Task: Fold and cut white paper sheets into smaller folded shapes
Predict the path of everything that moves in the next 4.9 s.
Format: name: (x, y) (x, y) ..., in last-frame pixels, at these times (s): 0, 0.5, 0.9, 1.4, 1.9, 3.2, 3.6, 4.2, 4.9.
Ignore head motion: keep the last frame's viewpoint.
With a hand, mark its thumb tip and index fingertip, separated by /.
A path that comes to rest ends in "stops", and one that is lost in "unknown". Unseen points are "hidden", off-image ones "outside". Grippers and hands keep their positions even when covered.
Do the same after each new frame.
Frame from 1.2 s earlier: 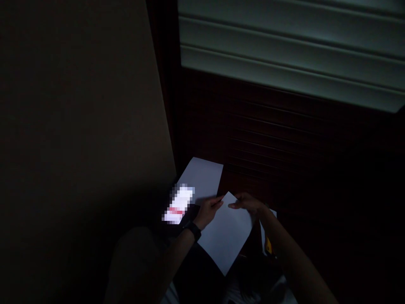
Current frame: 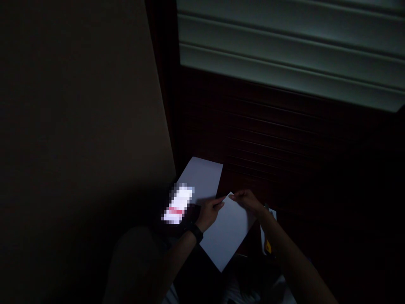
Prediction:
left hand: (224, 203)/(227, 196) (225, 200)/(228, 194) (223, 201)/(226, 194) (224, 203)/(227, 198) (226, 206)/(228, 201) (214, 202)/(215, 196) stops
right hand: (233, 197)/(233, 201) (232, 196)/(232, 199) (231, 196)/(228, 188) (232, 201)/(229, 196) (232, 201)/(230, 198) (235, 209)/(234, 206) stops

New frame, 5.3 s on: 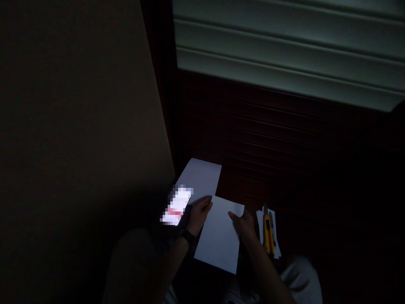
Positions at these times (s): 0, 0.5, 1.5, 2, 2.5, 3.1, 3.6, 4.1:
folded white paper sheet: (220, 233) (223, 237) (223, 238) (222, 239) (222, 238) (220, 241) (222, 235) (223, 233)
left hand: (212, 204)/(212, 197) (213, 203)/(213, 201) (212, 205)/(212, 203) (212, 205)/(212, 202) (212, 205)/(212, 203) (212, 206)/(212, 204) (210, 202)/(210, 198) (210, 204)/(212, 206)
right hand: (232, 213)/(234, 207) (231, 215)/(233, 208) (238, 209)/(237, 215) (236, 207)/(236, 210) (239, 206)/(236, 210) (239, 207)/(238, 211) (232, 212)/(231, 211) (235, 212)/(232, 212)

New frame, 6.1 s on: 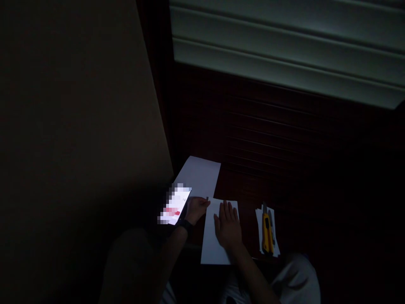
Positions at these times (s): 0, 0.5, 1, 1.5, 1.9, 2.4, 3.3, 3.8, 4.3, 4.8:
folded white paper sheet: (221, 231) (221, 231) (221, 231) (220, 231) (220, 230) (220, 230) (222, 228) (222, 227) (219, 227) (214, 219)
right hand: (217, 217)/(222, 204) (224, 218)/(232, 206) (225, 218)/(234, 205) unknown

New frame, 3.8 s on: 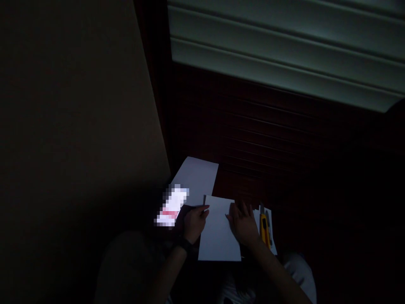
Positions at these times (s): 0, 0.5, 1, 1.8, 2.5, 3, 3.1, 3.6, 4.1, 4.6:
folded white paper sheet: (220, 229) (217, 229) (212, 221) stops
left hand: (207, 212)/(209, 207) (207, 210)/(209, 205) (207, 200)/(209, 196) (207, 202)/(213, 194) stops
right hand: (231, 217)/(232, 205) (234, 213)/(231, 208) (235, 208)/(234, 205) (235, 209)/(233, 208) (233, 213)/(227, 206) (239, 203)/(237, 202) (239, 202)/(237, 201) (234, 210)/(229, 203) (219, 260)/(218, 235) (221, 273)/(212, 256)

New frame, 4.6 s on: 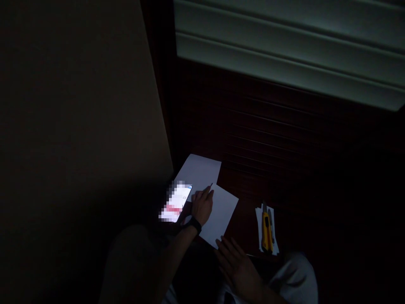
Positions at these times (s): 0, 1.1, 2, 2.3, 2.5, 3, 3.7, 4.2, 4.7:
left hand: (211, 199)/(215, 192) (214, 196)/(219, 189) (215, 196)/(219, 189) (219, 196)/(219, 190) stops
right hand: (224, 268)/(215, 252) (243, 201)/(242, 199) (245, 200)/(243, 198) (239, 210)/(233, 204) (235, 222)/(227, 216) (235, 221)/(228, 215) (232, 231)/(223, 225) (230, 236)/(221, 228) (224, 250)/(220, 247)

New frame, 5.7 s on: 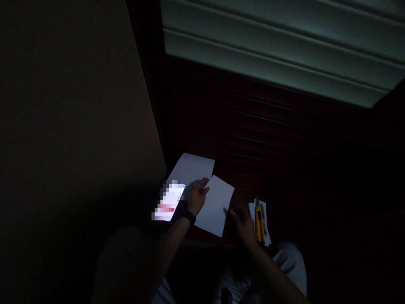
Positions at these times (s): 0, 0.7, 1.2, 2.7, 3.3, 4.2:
folded white paper sheet: (213, 205) (220, 205) (213, 209) (212, 210) (212, 209) (209, 218)
yellow utility knife: (259, 222) (259, 222) (260, 220) (262, 212) (259, 212) (250, 211)
left hand: (209, 188)/(207, 180) (207, 201)/(208, 201) (201, 200)/(203, 193) (199, 201)/(201, 194) (198, 201)/(201, 194) (202, 198)/(207, 193)
right hand: (235, 212)/(235, 207) (243, 208)/(241, 213) (259, 215)/(265, 219) (260, 211)/(267, 215) (257, 214)/(260, 218) (238, 207)/(238, 200)

